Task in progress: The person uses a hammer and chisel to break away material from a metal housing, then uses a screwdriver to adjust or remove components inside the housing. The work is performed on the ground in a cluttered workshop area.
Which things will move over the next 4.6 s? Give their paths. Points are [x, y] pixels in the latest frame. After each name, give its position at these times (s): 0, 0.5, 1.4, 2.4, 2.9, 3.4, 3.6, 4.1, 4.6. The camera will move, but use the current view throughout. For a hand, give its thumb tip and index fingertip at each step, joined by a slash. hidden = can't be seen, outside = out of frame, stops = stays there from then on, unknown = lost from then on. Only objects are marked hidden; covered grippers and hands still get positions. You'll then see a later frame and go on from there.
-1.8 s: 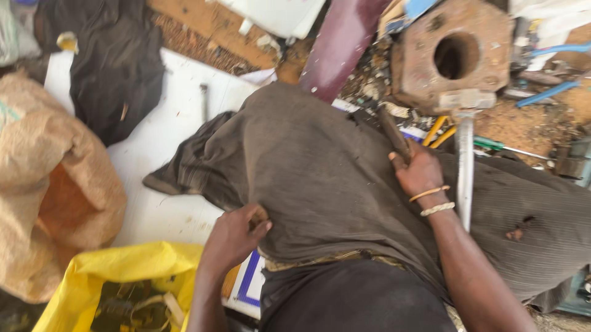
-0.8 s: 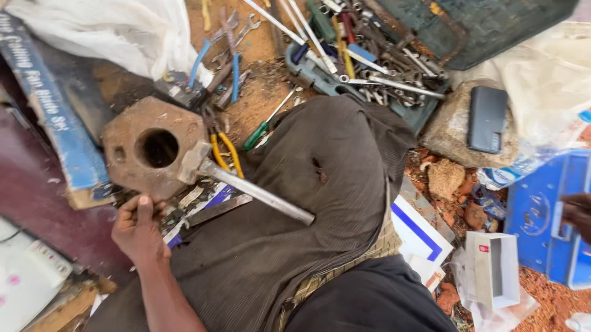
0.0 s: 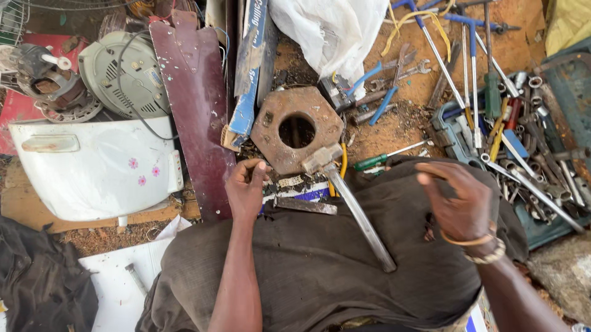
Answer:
left hand: [263, 162]/[263, 161] [258, 116]/[257, 121] [265, 117]/[265, 121] [266, 126]/[268, 129] [266, 121]/[266, 126] [263, 124]/[262, 127] [261, 128]/[260, 131] [259, 173]/[257, 171] [260, 196]/[257, 193]
right hand: [428, 177]/[430, 167] [319, 42]/[322, 37] [308, 26]/[302, 21] [331, 17]/[326, 24] unknown

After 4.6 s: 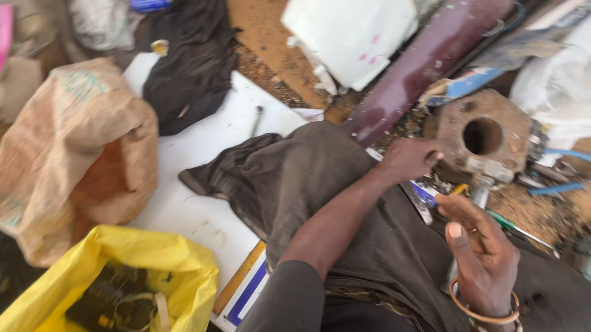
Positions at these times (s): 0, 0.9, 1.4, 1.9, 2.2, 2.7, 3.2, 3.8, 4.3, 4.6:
steel-handled hammer: [480, 196] [485, 229] [480, 222] [499, 217] [497, 217] [493, 219] [522, 228] [585, 168] stops
dark grey electrical contactor block: [537, 141] [537, 141] [537, 141] [537, 130] [516, 109] [441, 151] [440, 167] [435, 174] [443, 157] [456, 157]
green-handled screwdriver: [515, 229] [515, 229] [515, 229] [515, 229] [515, 229] [515, 229] [515, 229] [492, 237] [529, 216] [573, 248]
left hand: [452, 151]/[446, 146] [400, 106]/[386, 81] [518, 145]/[530, 129] [583, 147]/outside outside/[573, 70] [496, 119]/[469, 114] [508, 155]/[492, 135] [469, 184]/[502, 130] [461, 171]/[487, 114] [460, 165]/[491, 108]
right hand: [450, 231]/[453, 204] [493, 210]/[497, 206] [487, 206]/[498, 208] [508, 200]/[512, 204] [502, 202]/[506, 204] [494, 204]/[500, 211] [525, 216]/[519, 212] [498, 216]/[498, 198] [555, 191]/[564, 190] outside

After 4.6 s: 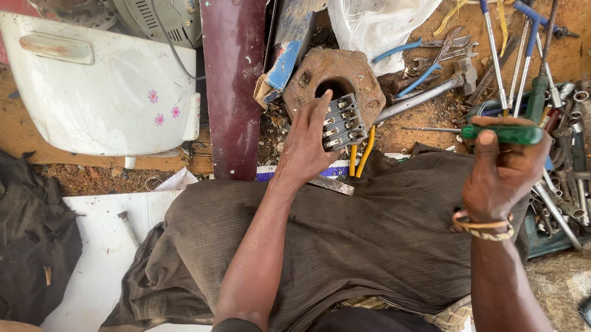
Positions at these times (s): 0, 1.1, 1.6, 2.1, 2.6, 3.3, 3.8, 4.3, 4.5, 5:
dark grey electrical contactor block: [342, 123] [347, 126] [346, 124] [357, 120] [336, 101] [348, 109] [348, 110] [337, 129] stops
green-handled screwdriver: [471, 133] [466, 141] [403, 112] [432, 112] [379, 124] [383, 138] [389, 145] [405, 135] [407, 130] [410, 125]
left hand: [342, 151]/[327, 91] [353, 153]/[343, 94] [353, 148]/[341, 95] [360, 146]/[353, 90] [344, 114]/[333, 76] [346, 67]/[336, 79] [347, 69]/[338, 78] [339, 156]/[340, 94] [330, 159]/[351, 117] [325, 152]/[355, 121]
right hand: [485, 128]/[501, 125] [473, 122]/[484, 114] [440, 82]/[409, 92] [495, 62]/[472, 84] [433, 96]/[410, 114] [417, 119]/[402, 124] [427, 134]/[415, 134] [424, 160]/[416, 134] [416, 159]/[402, 134] [438, 146]/[404, 125]

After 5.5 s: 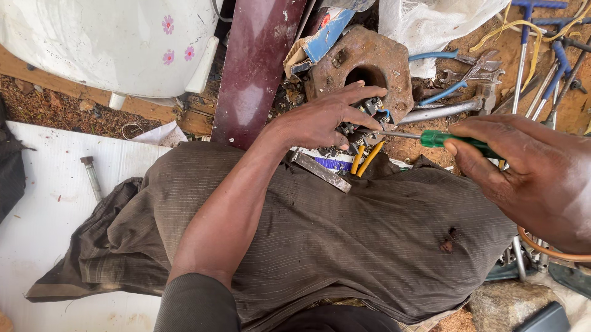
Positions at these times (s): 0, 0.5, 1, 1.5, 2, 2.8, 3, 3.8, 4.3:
dark grey electrical contactor block: [365, 123] [364, 124] [364, 125] [363, 125] [364, 121] [360, 146] [362, 142] [369, 134] [372, 132]
green-handled screwdriver: [429, 138] [420, 139] [418, 142] [422, 142] [403, 136] [434, 160] [423, 152] [419, 129] [436, 127]
left hand: [346, 155]/[380, 132] [348, 153]/[378, 130] [347, 152]/[380, 127] [347, 151]/[383, 89] [344, 148]/[381, 85] [338, 180]/[381, 121] [343, 180]/[389, 131] [350, 174]/[378, 99] [352, 165]/[379, 99]
right hand: [456, 159]/[457, 135] [442, 161]/[445, 130] [441, 172]/[441, 141] [416, 155]/[423, 139] [428, 159]/[421, 141] [440, 176]/[437, 149] [432, 166]/[428, 141] [424, 141]/[427, 134] [446, 153]/[430, 123]

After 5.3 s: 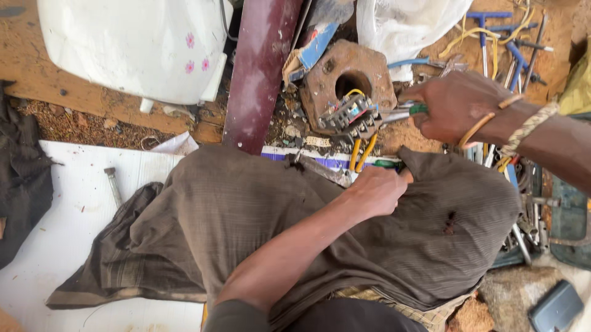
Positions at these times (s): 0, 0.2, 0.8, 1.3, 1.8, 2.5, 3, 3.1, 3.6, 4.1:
dark grey electrical contactor block: [351, 117] [365, 102] [362, 106] [358, 111] [359, 108] [359, 108] [359, 108] [359, 108] [367, 109] [367, 112]
green-handled screwdriver: [413, 109] [406, 101] [424, 99] [414, 99] [417, 94] [420, 95] [422, 93] [422, 96] stops
left hand: [412, 188]/[399, 180] [372, 125]/[364, 85] [357, 142]/[358, 79] [354, 147]/[356, 84] [411, 154]/[416, 153] [416, 164]/[423, 146] [379, 183]/[382, 183] [381, 158]/[386, 153] [357, 103]/[359, 84] [372, 128]/[376, 84]
right hand: [420, 118]/[408, 102] [409, 103]/[410, 100] [430, 107]/[436, 93] [424, 104]/[424, 79] [424, 106]/[430, 92] [433, 107]/[431, 89] [427, 106]/[440, 82] [431, 108]/[449, 91] [440, 115]/[427, 100] [442, 107]/[459, 94]

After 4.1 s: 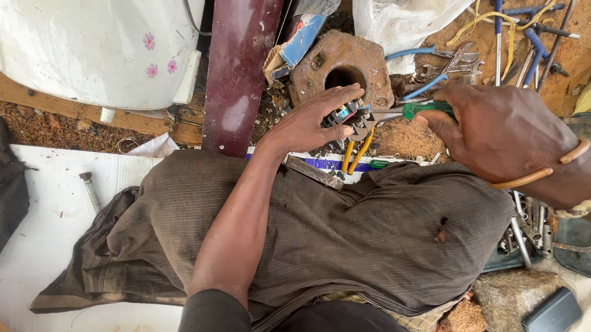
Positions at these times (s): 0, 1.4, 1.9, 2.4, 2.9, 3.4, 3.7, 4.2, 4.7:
green-handled screwdriver: [409, 111] [413, 108] [412, 109] [389, 107] [402, 107] [408, 108] [412, 106] [396, 110] [402, 113]
left hand: [355, 139]/[361, 89] [349, 134]/[368, 98] [345, 133]/[369, 103] stops
right hand: [429, 124]/[451, 106] [427, 122]/[425, 103] [423, 120]/[425, 97] [398, 123]/[398, 99] [417, 114]/[420, 103] [422, 131]/[434, 107] [437, 131]/[444, 104] [417, 129]/[409, 107] [420, 136]/[429, 103]

